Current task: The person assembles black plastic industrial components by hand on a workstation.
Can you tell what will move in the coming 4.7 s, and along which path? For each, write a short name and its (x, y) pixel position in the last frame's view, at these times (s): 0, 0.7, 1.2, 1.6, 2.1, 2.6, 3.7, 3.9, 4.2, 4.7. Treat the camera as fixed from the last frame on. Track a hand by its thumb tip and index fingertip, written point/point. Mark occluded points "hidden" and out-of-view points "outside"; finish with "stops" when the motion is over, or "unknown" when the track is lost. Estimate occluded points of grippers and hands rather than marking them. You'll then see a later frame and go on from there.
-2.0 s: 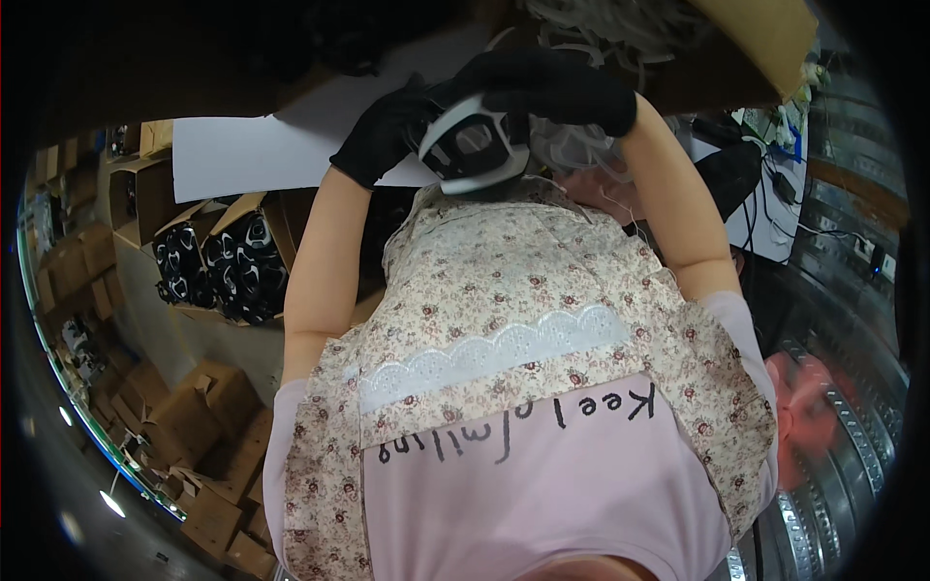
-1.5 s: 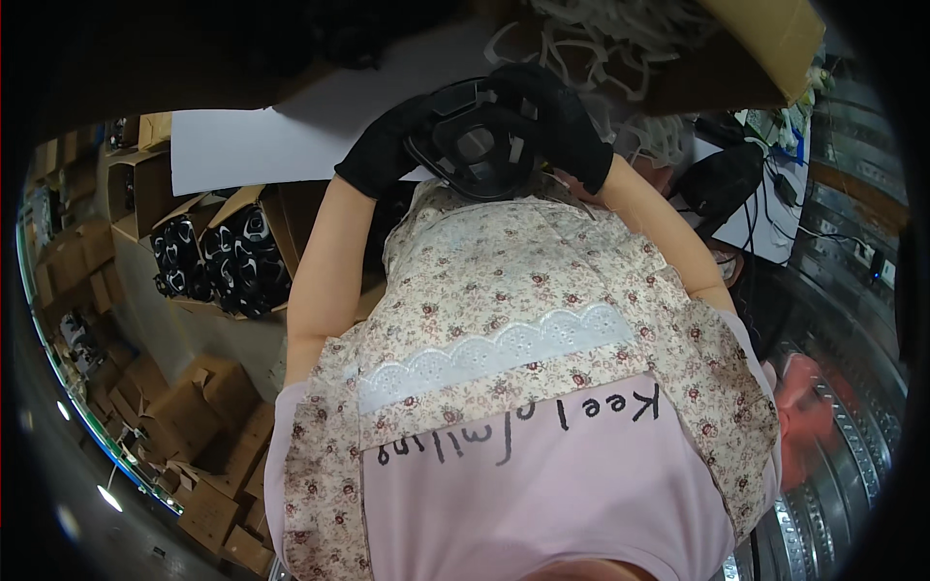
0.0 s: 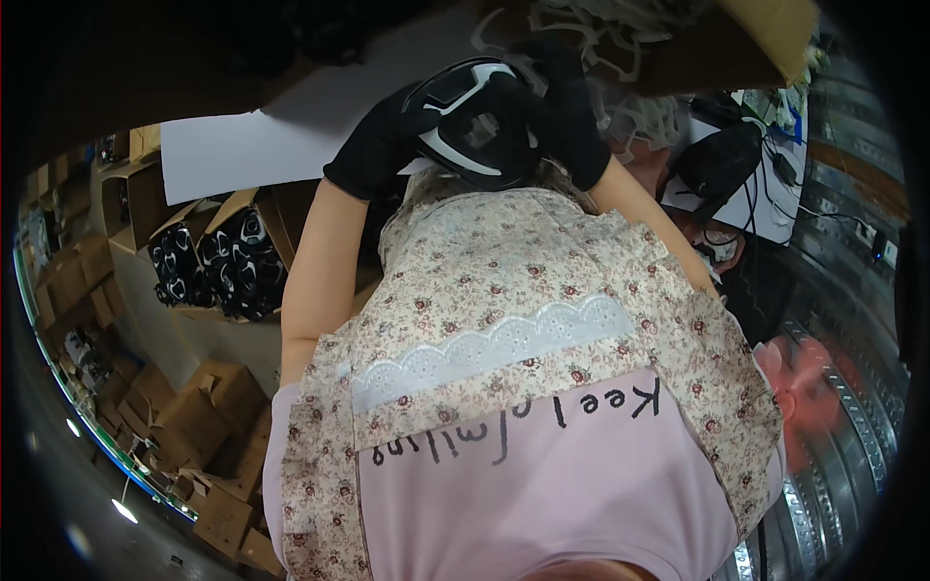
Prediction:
black triangular plastic shell: (477, 125) (493, 126) (498, 129) (490, 129) (491, 118) (472, 89) (478, 83) (465, 103) (478, 129) (469, 76)
translucent white plastic insert: (471, 119) (488, 120) (493, 126) (485, 124) (491, 118) (472, 89) (478, 94) (465, 107) (475, 137) (465, 89)
left hand: (429, 107)/(451, 85) (469, 120)/(462, 89) (474, 119)/(471, 85) (471, 123)/(446, 87) (461, 91)/(444, 69) (436, 86)/(444, 80) (449, 100)/(449, 94) (443, 106)/(441, 86) (451, 124)/(456, 99) (420, 71)/(437, 69)
right hand: (502, 78)/(509, 50) (519, 81)/(513, 57) (522, 85)/(518, 67) (507, 91)/(514, 68) (519, 75)/(521, 58) (526, 78)/(535, 48) (529, 80)/(515, 61) (492, 82)/(490, 34) (472, 105)/(463, 82) (485, 51)/(479, 19)

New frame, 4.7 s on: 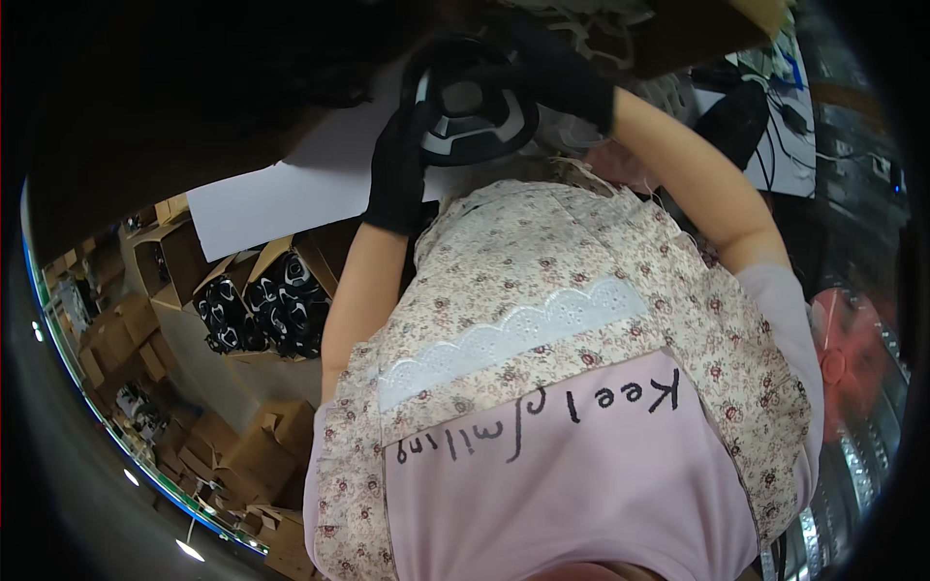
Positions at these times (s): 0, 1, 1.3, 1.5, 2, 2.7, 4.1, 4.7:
black triangular plastic shell: (466, 102) (429, 167) (444, 218) (444, 214) (450, 227) (386, 230) hidden hidden
translucent white plastic insert: (466, 115) (429, 174) (437, 190) (447, 207) (450, 220) (386, 227) hidden hidden
black triangular plastic shell: hidden hidden hidden hidden hidden (336, 84) (412, 111) (425, 115)
translucent white plastic insert: hidden hidden hidden hidden hidden hidden (527, 50) (555, 115)
left hand: (420, 108)/(435, 101) (379, 165)/(380, 138) (418, 215)/(425, 176) (397, 201)/(417, 177) (404, 213)/(436, 202) (367, 224)/(375, 205) (366, 120)/(386, 107) (424, 159)/(404, 156)
right hand: (475, 75)/(461, 44) (444, 124)/(435, 111) (454, 174)/(419, 122) (437, 190)/(424, 121) (424, 206)/(430, 160) (486, 140)/(479, 130) (539, 73)/(537, 66) (561, 101)/(552, 84)

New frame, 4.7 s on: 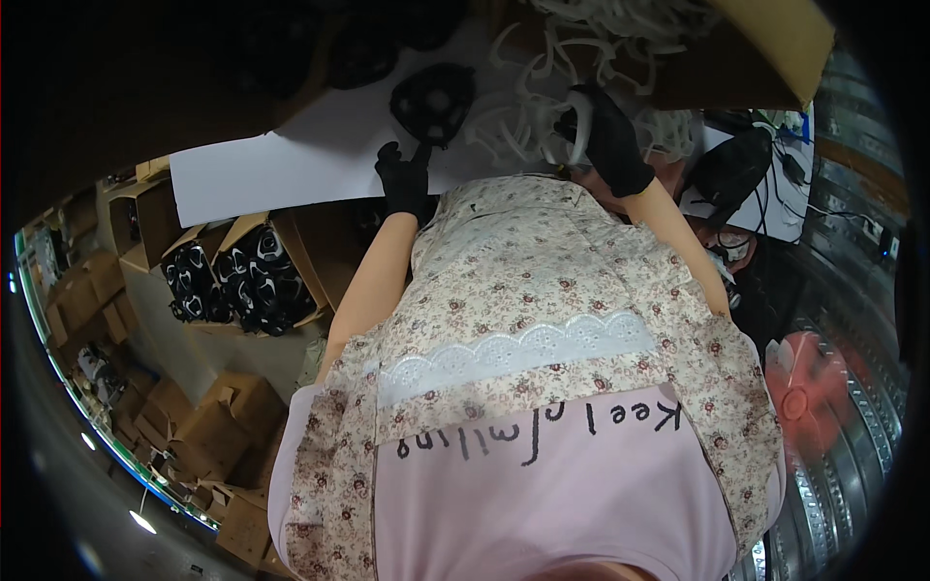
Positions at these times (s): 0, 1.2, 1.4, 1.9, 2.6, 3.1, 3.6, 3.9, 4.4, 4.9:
black triangular plastic shell: (433, 103) (532, 148) (532, 149) (530, 154) (532, 158) (543, 145) (514, 163) (513, 174) (522, 143) (528, 161)
translucent white plastic insert: (568, 126) (521, 140) (521, 140) (515, 141) (517, 148) (521, 138) (498, 161) (497, 171) (504, 142) (508, 162)
left hand: (422, 148)/(401, 142) (460, 106)/(476, 100) (467, 111)/(481, 104) (467, 117)/(479, 106) (501, 140)/(490, 114) (502, 129)/(503, 101) (480, 143)/(480, 106) (487, 148)/(489, 123) (478, 136)/(472, 117) (489, 139)/(484, 130)
right hand: (578, 114)/(571, 95) (560, 102)/(546, 94) (561, 100)/(554, 89) (557, 103)/(552, 95) (537, 105)/(533, 80) (546, 95)/(545, 69) (517, 130)/(507, 97) (515, 137)/(502, 124) (527, 115)/(528, 60) (511, 116)/(497, 94)

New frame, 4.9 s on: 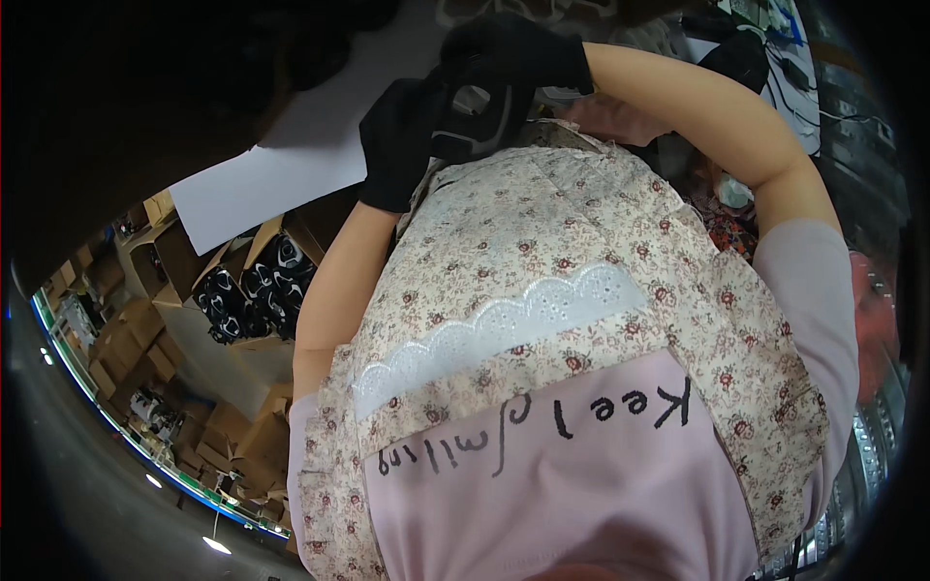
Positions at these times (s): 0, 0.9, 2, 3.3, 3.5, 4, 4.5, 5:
black triangular plastic shell: (474, 106) (405, 101) (467, 133) hidden hidden hidden hidden hidden
translucent white plastic insert: (471, 116) (411, 113) (464, 129) hidden hidden hidden hidden hidden
black triangular plastic shell: hidden hidden hidden (385, 8) (374, 4) (344, 90) (386, 130) (369, 122)
translucent white plastic insert: hidden hidden hidden hidden hidden hidden (440, 92) (420, 78)
left hand: (440, 97)/(436, 91) (386, 155)/(373, 118) (440, 137)/(446, 95) (387, 79)/(392, 73) (369, 87)/(372, 83) (350, 111)/(356, 93) (357, 121)/(321, 116) (360, 139)/(368, 145)
right hand: (463, 71)/(446, 54) (473, 99)/(454, 60) (439, 114)/(414, 68) (406, 51)/(373, 41) (373, 28)/(352, 15) (454, 42)/(442, 39) (432, 79)/(414, 74) (429, 50)/(416, 37)

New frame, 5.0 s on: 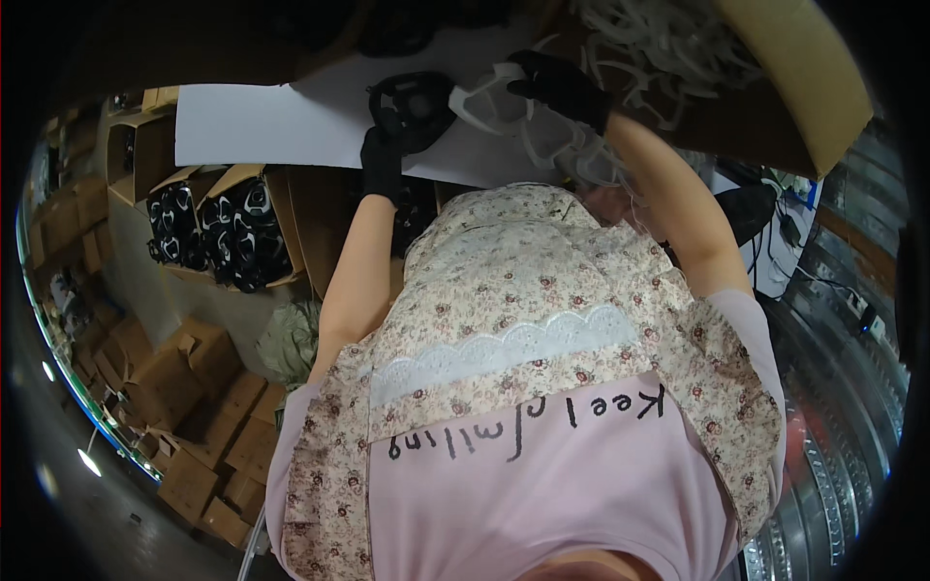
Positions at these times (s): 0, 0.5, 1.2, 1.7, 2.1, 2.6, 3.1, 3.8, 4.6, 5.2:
black triangular plastic shell: (411, 110) (484, 134) (501, 141) (505, 117) (504, 164) (503, 162) (513, 137) (486, 123) (386, 209) hidden
translucent white plastic insert: (490, 99) (472, 131) (498, 138) (506, 111) (501, 171) (498, 168) (511, 143) (487, 134) (384, 209) hidden
black triangular plastic shell: hidden hidden hidden hidden hidden hidden hidden hidden outside (449, 59)
left hand: (397, 123)/(398, 131) (435, 88)/(458, 80) (483, 133)/(481, 99) (465, 113)/(467, 99) (484, 155)/(480, 122) (479, 144)/(477, 109) (483, 139)/(478, 117) (450, 129)/(469, 109) (380, 227)/(376, 213) (404, 94)/(412, 88)
right hand: (514, 80)/(507, 60) (512, 105)/(501, 77) (546, 93)/(551, 47) (556, 93)/(558, 77) (511, 139)/(497, 101) (509, 142)/(509, 133) (524, 119)/(518, 61) (533, 125)/(529, 86) (448, 129)/(439, 107) (456, 83)/(455, 70)

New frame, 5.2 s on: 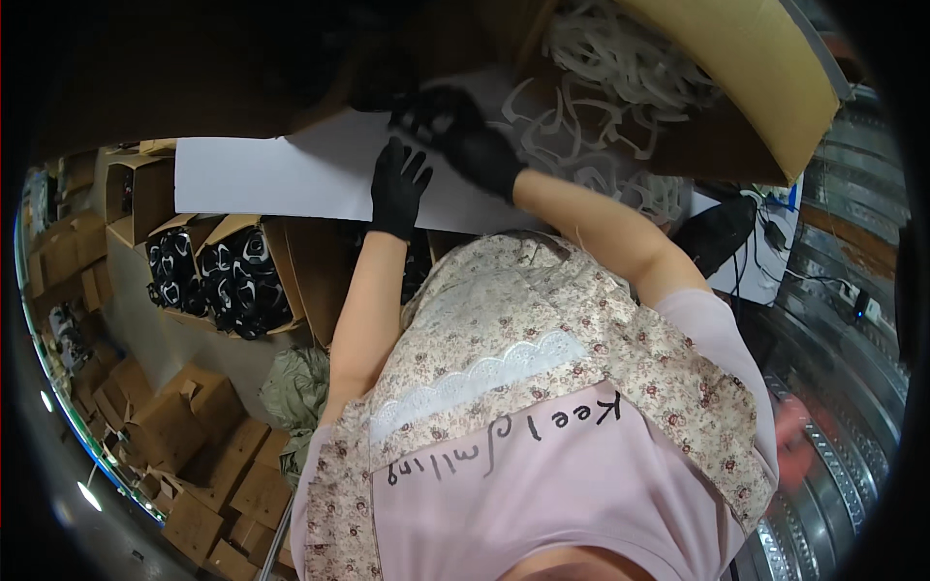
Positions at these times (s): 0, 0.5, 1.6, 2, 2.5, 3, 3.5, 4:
black triangular plastic shell: (432, 115) (418, 191) (447, 164) (467, 161) (464, 171) (473, 232) (472, 234) (470, 240)
translucent white plastic insert: hidden (490, 146) (446, 168) (462, 159) (457, 167) (470, 235) (465, 231) (466, 244)
left hand: (393, 149)/(400, 142) (385, 182)/(400, 167) (383, 160)/(410, 138) (428, 162)/(432, 136) (430, 162)/(421, 147) (467, 202)/(460, 168) (458, 206)/(444, 179) (455, 200)/(441, 189)
right hand: (440, 137)/(438, 125) (481, 134)/(462, 115) (475, 144)/(465, 125) (491, 128)/(494, 98) (490, 131)/(488, 104) (469, 208)/(470, 158) (482, 231)/(478, 192) (490, 234)/(481, 206)

